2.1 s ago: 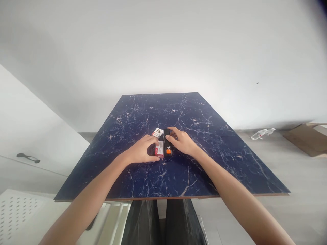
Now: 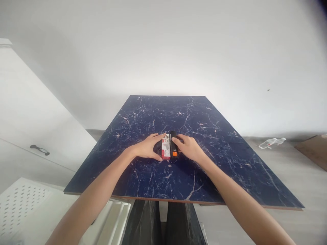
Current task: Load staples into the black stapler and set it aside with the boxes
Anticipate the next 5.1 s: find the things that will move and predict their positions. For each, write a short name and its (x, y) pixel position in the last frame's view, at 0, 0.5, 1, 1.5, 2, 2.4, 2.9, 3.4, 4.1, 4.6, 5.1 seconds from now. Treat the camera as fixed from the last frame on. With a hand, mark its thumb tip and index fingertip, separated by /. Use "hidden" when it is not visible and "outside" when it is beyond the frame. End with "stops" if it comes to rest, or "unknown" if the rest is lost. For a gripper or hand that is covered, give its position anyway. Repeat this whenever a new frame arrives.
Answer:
black stapler with orange button: (174, 144) (174, 144) (183, 142) (225, 129) (228, 126) stops
red and white staple box: (166, 150) (166, 151) (175, 149) (219, 132) stops
red and white staple box: (166, 157) (167, 158) (177, 156) (220, 137) stops
small white box with black print: (166, 138) (167, 138) (175, 137) (216, 124) (218, 123) (217, 124) stops
left hand: (163, 161)/(165, 133) (162, 162)/(165, 134) (173, 160)/(174, 131) (221, 142)/(218, 117) (227, 140)/(219, 119) (197, 140)/(199, 128) (173, 140)/(172, 135) (172, 139)/(173, 135) (173, 141)/(172, 134) (174, 142)/(173, 131) (174, 143)/(175, 135)
right hand: (174, 138)/(174, 142) (171, 142)/(176, 145) (182, 142)/(185, 145) (222, 125)/(224, 129) (227, 122)/(227, 127) (218, 121)/(213, 114) (179, 136)/(173, 134) (180, 138)/(175, 137) (179, 143)/(175, 137) (176, 147)/(174, 133) (177, 145)/(173, 137)

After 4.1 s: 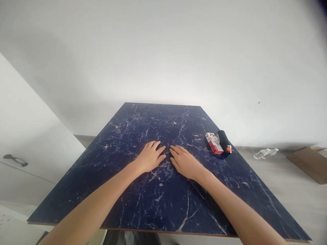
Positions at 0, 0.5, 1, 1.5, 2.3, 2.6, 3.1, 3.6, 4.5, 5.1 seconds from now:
black stapler with orange button: (224, 142) (224, 142) (224, 142) (225, 140) (173, 135) (142, 136) (130, 138) (130, 138) (129, 136) (130, 135)
red and white staple box: (216, 145) (216, 145) (216, 145) (215, 147) (165, 142) (135, 142) (130, 143) (124, 144) (118, 143) hidden
red and white staple box: (216, 150) (216, 150) (216, 150) (216, 152) (165, 147) (135, 148) (129, 149) (123, 149) stops
small white box with black print: (210, 137) (210, 137) (210, 137) (211, 138) (164, 133) (133, 132) (120, 131) stops
left hand: (166, 155)/(166, 146) (167, 156)/(166, 142) (167, 157)/(168, 148) (166, 154)/(168, 149) (130, 136)/(133, 129) (124, 133)/(127, 130) (124, 137)/(128, 134) (122, 141)/(123, 136) (124, 144)/(127, 142) (121, 144)/(125, 135)
right hand: (172, 157)/(168, 150) (169, 162)/(168, 146) (170, 160)/(167, 150) (220, 137)/(232, 132) (170, 137)/(175, 135) (137, 137)/(144, 134) (135, 145)/(136, 140) (136, 148)/(134, 146) (137, 135)/(131, 125) (143, 135)/(139, 129)

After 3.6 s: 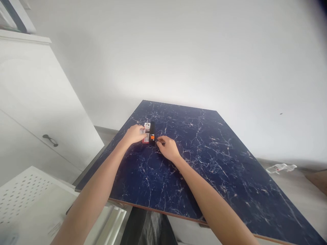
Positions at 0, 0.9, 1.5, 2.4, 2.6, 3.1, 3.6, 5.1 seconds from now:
left hand: (146, 135)/(145, 130) (150, 137)/(151, 136) (145, 137)/(148, 130) (142, 133)/(143, 126) (142, 133)/(142, 126) (143, 134)/(143, 126) (144, 134)/(143, 124) (136, 127)/(137, 126)
right hand: (159, 143)/(157, 140) (158, 131)/(153, 121) (163, 131)/(159, 126) (164, 135)/(162, 132) (176, 129)/(173, 125) (166, 137)/(165, 129) (162, 137)/(163, 133) (161, 140)/(157, 139)

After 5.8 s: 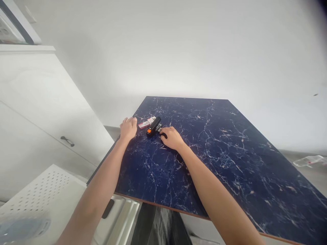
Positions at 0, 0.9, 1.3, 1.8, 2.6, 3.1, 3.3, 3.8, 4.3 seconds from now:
left hand: (135, 120)/(137, 121) (176, 148)/(180, 141) (196, 160)/(204, 153) (191, 162)/(199, 155) (190, 159)/(200, 154) (187, 155)/(194, 159) (188, 155)/(194, 157) (189, 156)/(194, 157) (189, 155)/(197, 154)
right hand: (163, 136)/(160, 135) (177, 142)/(172, 132) (194, 159)/(186, 142) (187, 163)/(180, 144) (186, 158)/(180, 144) (187, 155)/(180, 144) stops

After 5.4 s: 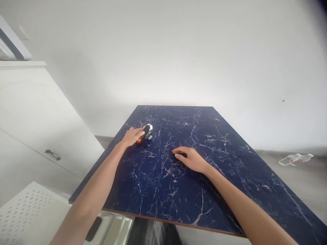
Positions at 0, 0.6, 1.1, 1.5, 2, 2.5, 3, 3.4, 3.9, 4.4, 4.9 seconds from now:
black stapler with orange button: (145, 134) (160, 142) (163, 146) (163, 148) (163, 145) (165, 146) (164, 147) (164, 147) (162, 148) stops
small white box with black print: (150, 127) (150, 127) (164, 128) (182, 149) (181, 146) (181, 144) stops
silver strip of staples: (150, 137) (162, 149) (167, 155) (167, 155) (167, 155) (167, 155) (167, 155) (173, 158) (175, 151) (173, 154) (172, 154)
left hand: (143, 130)/(145, 127) (159, 149)/(163, 138) (159, 155)/(165, 149) (162, 154)/(166, 146) (163, 151)/(163, 134) (162, 153)/(163, 143) (160, 154)/(165, 142) (161, 154)/(167, 145) (159, 156)/(164, 145) (157, 157)/(163, 148) (157, 157)/(163, 149)
right hand: (178, 154)/(173, 152) (175, 134)/(168, 130) (170, 132)/(162, 129) (186, 149)/(178, 144) (179, 148)/(177, 147) (176, 151)/(173, 145) (181, 152)/(183, 155) (176, 161)/(175, 163) (182, 152)/(181, 153) (179, 154)/(178, 155) (178, 155)/(176, 154)

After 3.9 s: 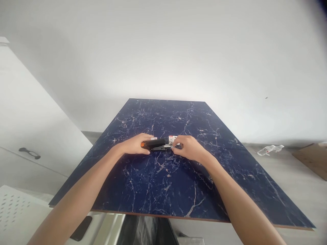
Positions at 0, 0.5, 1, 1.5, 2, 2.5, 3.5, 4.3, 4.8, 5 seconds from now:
black stapler with orange button: (155, 144) (155, 145) (154, 145) (154, 146) (154, 146) (154, 146) (153, 146) (166, 147) (164, 150) (164, 150)
red and white staple box: hidden hidden hidden hidden hidden hidden hidden (135, 144) (138, 144) (143, 131)
left hand: (151, 152)/(156, 140) (149, 154)/(156, 144) (149, 154)/(155, 145) (149, 153)/(156, 144) (149, 153)/(155, 144) (149, 153)/(155, 144) (145, 150)/(147, 146) (170, 160)/(169, 137) (135, 150)/(143, 136) (143, 137)/(146, 126)
right hand: (174, 147)/(174, 148) (171, 150)/(171, 150) (170, 151)/(168, 150) (170, 149)/(169, 149) (169, 151)/(169, 151) (169, 152)/(168, 152) (166, 156)/(167, 155) (179, 139)/(177, 131) (173, 147)/(174, 134) (173, 147)/(174, 134)

